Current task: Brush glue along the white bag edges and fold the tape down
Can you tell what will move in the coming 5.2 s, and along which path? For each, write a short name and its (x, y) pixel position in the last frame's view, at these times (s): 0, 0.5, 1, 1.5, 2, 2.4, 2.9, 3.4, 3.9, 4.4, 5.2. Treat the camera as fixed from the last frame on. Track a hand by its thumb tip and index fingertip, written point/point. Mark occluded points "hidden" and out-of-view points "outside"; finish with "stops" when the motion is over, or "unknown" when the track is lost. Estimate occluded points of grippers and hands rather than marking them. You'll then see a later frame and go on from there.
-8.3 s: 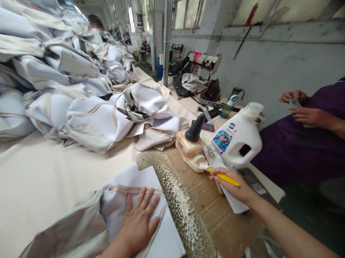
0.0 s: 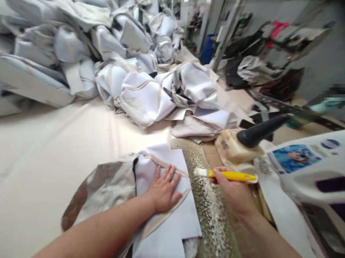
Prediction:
yellow-handled glue brush: (226, 175) (192, 144) (191, 150) (195, 163) (201, 173) (207, 185) (210, 199) (225, 243) (244, 233) (299, 231) (204, 163)
white bag with beige tape: (143, 197) (141, 199) (142, 201) (142, 203) (142, 200) (142, 199) (143, 199) (141, 201) (145, 210) (146, 207) (148, 201)
right hand: (212, 167)/(210, 170) (185, 142)/(185, 145) (185, 150)/(186, 155) (187, 162)/(189, 168) (192, 174)/(195, 182) (196, 186)/(199, 195) (199, 200)/(201, 208) (212, 234)/(215, 249) (228, 219)/(222, 216) (275, 211)/(265, 207) (198, 157)/(197, 165)

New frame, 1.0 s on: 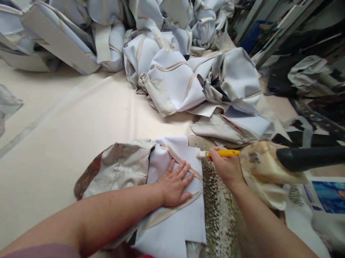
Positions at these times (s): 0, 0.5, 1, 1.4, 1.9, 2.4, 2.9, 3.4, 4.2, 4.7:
yellow-handled glue brush: (219, 153) (220, 169) (227, 182) (230, 197) (231, 214) outside outside outside (232, 173) (223, 172)
white bag with beige tape: (152, 189) (152, 190) (152, 188) (152, 187) (153, 187) (152, 188) (155, 199) (157, 196) (160, 192) (158, 189)
right hand: (212, 152)/(211, 157) (211, 165)/(211, 172) (215, 181)/(215, 189) (217, 195)/(217, 204) (218, 209)/(217, 218) (229, 252)/outside (255, 246)/(243, 236) outside/(313, 252) (226, 164)/(222, 171) (217, 166)/(218, 177)

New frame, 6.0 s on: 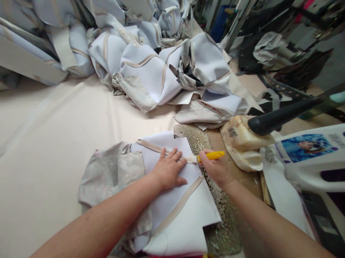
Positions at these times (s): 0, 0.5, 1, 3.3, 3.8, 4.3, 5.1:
yellow-handled glue brush: (208, 157) (219, 176) (224, 184) hidden hidden (201, 180) (220, 226)
white bag with beige tape: (151, 190) (150, 190) (149, 189) outside stops
white bag with beige tape: (146, 76) (146, 76) (146, 76) hidden hidden (158, 186) (148, 200)
right hand: (203, 156)/(204, 166) (211, 172)/(212, 183) (217, 182)/(216, 191) unknown

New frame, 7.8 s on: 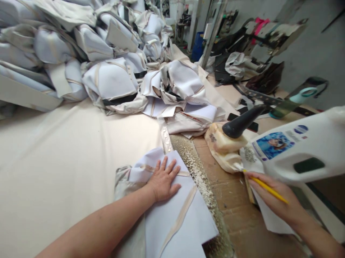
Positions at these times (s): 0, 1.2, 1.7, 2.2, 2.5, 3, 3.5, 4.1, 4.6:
yellow-handled glue brush: (263, 185) (192, 149) (187, 154) (187, 152) (183, 143) (189, 157) (188, 153) (208, 188) (217, 205)
left hand: (180, 187)/(179, 168) (180, 187)/(177, 167) (164, 168)/(171, 150) (166, 168)/(169, 151) (166, 167)/(167, 152) (166, 166)/(168, 150) (175, 188)/(176, 172) (189, 215)/(187, 193) (196, 234)/(196, 212)
right hand: (251, 182)/(247, 175) (184, 149)/(186, 153) (181, 153)/(183, 158) (181, 152)/(183, 158) (178, 145)/(179, 149) (184, 158)/(187, 163) (183, 152)/(184, 158) (201, 187)/(206, 194) (207, 201)/(212, 212)

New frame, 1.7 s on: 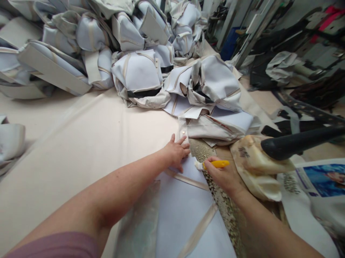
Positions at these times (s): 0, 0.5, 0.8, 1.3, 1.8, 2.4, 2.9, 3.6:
yellow-handled glue brush: (213, 165) (213, 163) (210, 152) (216, 170) (217, 164) (237, 213) (249, 238) outside
white bag with beige tape: (178, 211) (176, 209) (176, 211) (177, 213) (175, 221) (173, 220) (173, 214) (173, 212)
left hand: (181, 172)/(191, 155) (183, 173)/(189, 155) (184, 172)/(187, 155) (184, 170)/(188, 154) (193, 199)/(195, 180) (208, 237)/(206, 209) outside/(216, 234) outside/(217, 235)
right hand: (206, 162)/(207, 168) (206, 161)/(208, 168) (204, 152)/(205, 157) (209, 169)/(212, 175) (210, 162)/(210, 169) (227, 209)/(233, 220) (235, 229)/(239, 244) outside

